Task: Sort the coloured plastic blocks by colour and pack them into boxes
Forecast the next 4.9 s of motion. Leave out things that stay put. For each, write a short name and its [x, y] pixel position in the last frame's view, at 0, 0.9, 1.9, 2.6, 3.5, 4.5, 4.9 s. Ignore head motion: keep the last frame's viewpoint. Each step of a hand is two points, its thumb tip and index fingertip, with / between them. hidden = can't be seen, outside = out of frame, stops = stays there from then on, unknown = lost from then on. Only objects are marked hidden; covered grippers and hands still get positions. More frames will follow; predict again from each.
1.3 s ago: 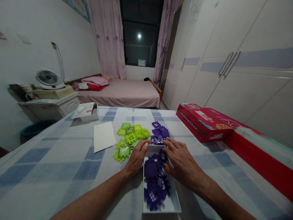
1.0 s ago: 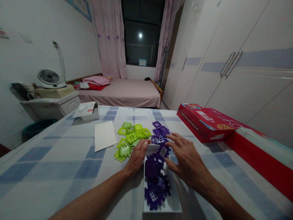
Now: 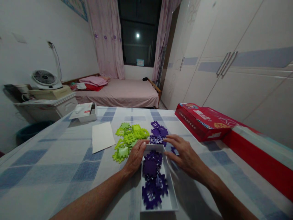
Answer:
purple open-frame block: [175, 150] [161, 169] hidden hidden hidden hidden hidden
bunch of purple blocks: [157, 137] [157, 137] [161, 138] [159, 137] [165, 136] [151, 161] [151, 162]
right hand: [166, 154]/[163, 143] [169, 177]/[159, 155] [167, 141]/[166, 134] [161, 140]/[158, 132] [169, 132]/[165, 137] [156, 164]/[153, 158] [166, 141]/[167, 136]

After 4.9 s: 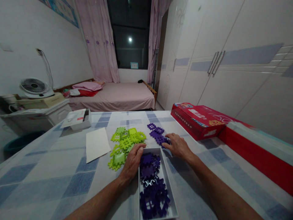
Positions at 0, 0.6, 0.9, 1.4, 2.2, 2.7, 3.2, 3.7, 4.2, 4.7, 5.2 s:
pair of purple blocks: [163, 141] [171, 136] [171, 141] [150, 183] [150, 183] hidden hidden hidden hidden hidden hidden
purple cut-out block: hidden hidden hidden [166, 145] [158, 146] [146, 159] [149, 159] [149, 159] [149, 159] [149, 159] hidden
solid purple square block: [155, 134] [155, 134] [155, 134] [155, 134] [155, 134] [155, 134] [155, 134] [155, 134] [157, 133] [160, 130] [153, 184]
right hand: [164, 142]/[165, 138] [172, 141]/[171, 135] [177, 146]/[171, 137] [162, 153]/[156, 147] [163, 154]/[155, 140] [153, 188]/[143, 172] [158, 164]/[156, 159] [153, 137]/[158, 128] [158, 133]/[159, 127] [163, 129]/[163, 132] [149, 172]/[153, 178]

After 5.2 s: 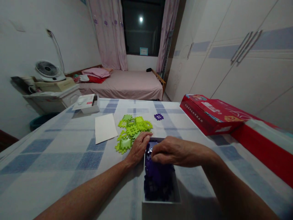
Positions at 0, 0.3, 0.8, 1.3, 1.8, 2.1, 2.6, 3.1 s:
long white cardboard box: [161, 175] [160, 173] [159, 173] [160, 172] [157, 171] [158, 173] [167, 172] [173, 160]
solid purple square block: [158, 171] [157, 187] [157, 187] [157, 187] [157, 187] [157, 187] [157, 187] hidden
purple window block: [159, 117] [159, 117] [159, 117] [158, 116] [164, 119] [167, 135] [163, 160] hidden
right hand: [155, 159]/[159, 166] [159, 169]/[153, 161] [163, 186]/[159, 180] [157, 119]/[158, 114] [168, 119]/[168, 121] [171, 128]/[172, 138] [172, 134]/[168, 136] [172, 137]/[167, 137]

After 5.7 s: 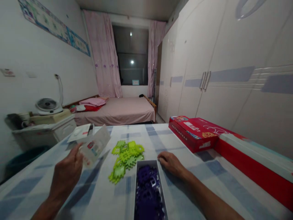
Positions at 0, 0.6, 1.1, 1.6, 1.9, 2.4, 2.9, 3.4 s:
long white cardboard box: [149, 193] [149, 193] [149, 193] outside outside outside [220, 183] [234, 181]
white card lid with QR codes: [95, 147] [130, 192] [141, 196] [143, 197] [143, 198] [148, 203] [220, 171] [236, 172]
left hand: [84, 153]/[84, 143] [116, 196]/[122, 182] [139, 210]/[134, 185] [144, 208]/[135, 184] [141, 208]/[135, 185] [142, 214]/[136, 187] [141, 203]/[140, 175] [131, 187]/[130, 170]
right hand: [162, 159]/[158, 159] [157, 192]/[160, 169] [160, 186]/[164, 167] [163, 185]/[161, 167] [161, 189]/[162, 172] [163, 193]/[161, 171] [230, 174]/[227, 158] [245, 168]/[247, 164]

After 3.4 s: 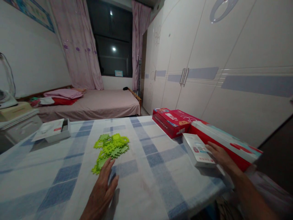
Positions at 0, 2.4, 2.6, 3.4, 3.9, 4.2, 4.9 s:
small white cardboard box: [57, 133] [53, 138] [63, 141] [110, 143] [150, 148] [152, 149] [147, 142]
white card lid with charger picture: [49, 129] [51, 129] [51, 136] [103, 130] [145, 140] [146, 132] [85, 136]
left hand: [116, 175]/[114, 161] [60, 136]/[64, 135] [61, 143]/[66, 144] [101, 154]/[108, 152] [156, 156]/[153, 153] [144, 146]/[150, 138] [75, 143]/[72, 138]

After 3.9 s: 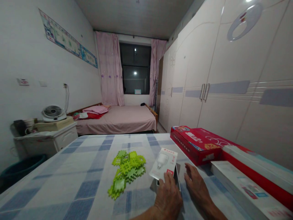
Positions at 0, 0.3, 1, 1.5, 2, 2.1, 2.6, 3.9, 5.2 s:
small white cardboard box: [170, 175] [172, 178] [166, 167] stops
white card lid with charger picture: [164, 164] [165, 154] [106, 150] [104, 154] stops
pile of lime green blocks: [127, 170] [127, 170] [127, 170] [127, 170] [129, 172] [129, 174] [137, 179] [134, 185] [134, 185]
left hand: [178, 190]/[174, 183] [163, 172]/[170, 163] [97, 157]/[96, 152] [113, 155]/[114, 151] [128, 163]/[130, 161] [129, 163]/[131, 161] [132, 162]/[135, 161] [127, 166]/[128, 163] [129, 167]/[132, 161]
right hand: [186, 172]/[184, 165] [180, 171]/[176, 165] [178, 184]/[175, 183] [177, 178]/[173, 172] [135, 164]/[141, 154] [135, 165]/[141, 154] [142, 175]/[144, 163] [168, 167]/[168, 166] [136, 170]/[139, 156]

